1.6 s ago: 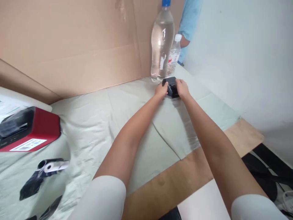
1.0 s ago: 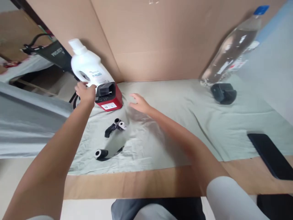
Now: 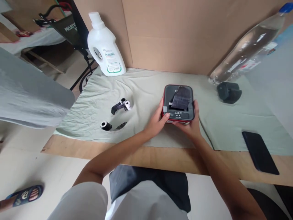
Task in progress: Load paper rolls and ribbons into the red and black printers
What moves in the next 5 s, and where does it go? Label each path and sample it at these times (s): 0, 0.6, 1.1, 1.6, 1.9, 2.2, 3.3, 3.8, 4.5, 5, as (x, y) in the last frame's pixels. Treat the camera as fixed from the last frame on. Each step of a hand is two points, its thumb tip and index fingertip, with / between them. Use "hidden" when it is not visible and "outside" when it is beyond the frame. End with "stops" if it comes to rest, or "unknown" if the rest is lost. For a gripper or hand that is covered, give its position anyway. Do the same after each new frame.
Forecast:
red printer with black lid: (179, 105) (175, 109) (176, 108) (175, 109) (176, 111) (174, 108) (171, 103) (151, 116) stops
white paper roll with dark tail: hidden hidden hidden hidden hidden hidden (177, 107) (148, 91) (121, 109) (111, 116)
left hand: (169, 111)/(165, 98) (166, 115)/(162, 102) (165, 117)/(164, 114) (162, 115)/(164, 113) (176, 121)/(174, 106) (178, 121)/(172, 105) (172, 127)/(168, 129) (153, 105)/(153, 112) (153, 107)/(150, 112) (151, 106)/(148, 112)
right hand: (171, 121)/(194, 97) (169, 125)/(190, 104) (169, 125)/(188, 104) unknown

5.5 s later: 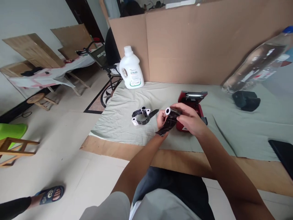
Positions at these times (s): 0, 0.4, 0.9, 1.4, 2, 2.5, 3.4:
red printer with black lid: (191, 107) (191, 107) (191, 107) (191, 110) (192, 112) (192, 114) (192, 115)
black paper roll with white end: (171, 113) (184, 119) (193, 112) (189, 113) (191, 114) hidden hidden
left hand: (171, 111)/(167, 114) (188, 125)/(184, 110) (189, 125)/(190, 121) (193, 129)/(196, 128) (193, 127)/(195, 127) (196, 129)/(199, 128) (182, 113)/(180, 109)
right hand: (177, 119)/(171, 108) (184, 122)/(182, 114) (192, 113)/(187, 110) (190, 111)/(184, 111) (206, 93)/(204, 91) (203, 113)/(203, 105) (206, 116)/(200, 110)

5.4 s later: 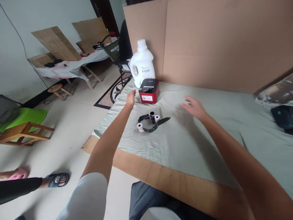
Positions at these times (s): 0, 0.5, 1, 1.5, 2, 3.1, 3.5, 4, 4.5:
small black printer: (284, 118) (284, 118) (286, 117) (212, 120) (204, 125) stops
left hand: (134, 91)/(137, 91) (132, 116)/(127, 110) (132, 116)/(128, 111) (132, 116)/(128, 111) (132, 117)/(128, 111) (194, 126)/(194, 122) (193, 125)/(193, 125) (192, 125)/(191, 126) (194, 123)/(196, 124)
right hand: (180, 104)/(182, 97) (285, 129)/outside (264, 117)/outside (204, 126)/(233, 116) (194, 129)/(220, 120) (196, 132)/(217, 122) (194, 132)/(220, 122) (194, 132)/(211, 129) (193, 132)/(210, 130)

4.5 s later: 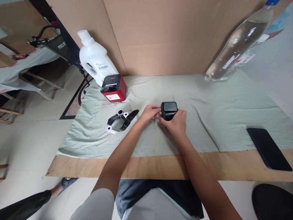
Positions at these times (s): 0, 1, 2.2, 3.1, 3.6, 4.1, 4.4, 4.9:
white paper roll with dark tail: (111, 130) (111, 130) (111, 130) (111, 130) (114, 136) (161, 119) (167, 105) (168, 106)
black paper roll with white end: hidden (168, 108) (91, 113) (97, 130) (97, 127) stops
left hand: (160, 110)/(162, 110) (160, 107)/(162, 102) (93, 110)/(89, 111) (103, 131)/(93, 126) (118, 136)/(118, 130) (169, 128)/(164, 111) (171, 125)/(161, 109) (174, 131)/(168, 117)
right hand: (162, 118)/(174, 112) (161, 118)/(174, 111) (182, 109)/(183, 103) (177, 110)/(180, 106) (174, 113)/(177, 106) (164, 124)/(163, 121) (169, 105)/(169, 102) (170, 103)/(168, 103)

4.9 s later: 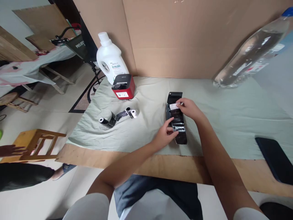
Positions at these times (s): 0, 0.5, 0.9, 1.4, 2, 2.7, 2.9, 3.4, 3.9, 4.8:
red printer with black lid: (123, 87) (123, 87) (123, 87) (123, 87) (123, 87) (123, 87) (123, 87) (123, 87) (123, 86) (178, 105)
small black printer: (174, 112) (174, 112) (175, 112) (175, 113) (174, 114) (233, 96) (239, 95) (236, 96) stops
left hand: (180, 132)/(174, 118) (179, 131)/(174, 119) (178, 132)/(178, 124) (176, 131)/(178, 125) (170, 116)/(164, 111) (236, 98)/(223, 88) (241, 98)/(229, 89) (198, 93)/(198, 91) (114, 79)/(117, 84) (174, 113)/(165, 100)
right hand: (177, 105)/(175, 105) (177, 106)/(177, 104) (179, 101)/(178, 98) (177, 110)/(178, 105) (176, 110)/(178, 108) (244, 94)/(242, 91) unknown

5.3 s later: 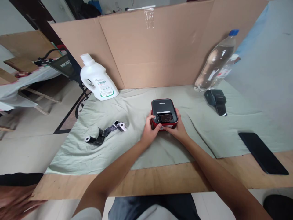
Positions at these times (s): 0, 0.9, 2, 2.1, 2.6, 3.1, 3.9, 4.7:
red printer with black lid: (164, 114) (163, 117) (154, 123) (155, 125) (150, 119) (148, 119) (150, 118) (160, 115)
black paper roll with white end: hidden hidden (151, 105) (139, 104) (110, 118) (112, 116) stops
black paper roll with white end: (91, 140) (91, 140) (91, 140) (91, 140) (91, 140) (91, 140) (134, 117) (162, 111)
right hand: (163, 127)/(174, 108) (171, 123)/(175, 107) (151, 107)/(152, 103) (140, 108)/(141, 103) (114, 119)/(112, 113) (82, 132)/(86, 125) (133, 125)/(132, 116) (164, 110)/(157, 108)

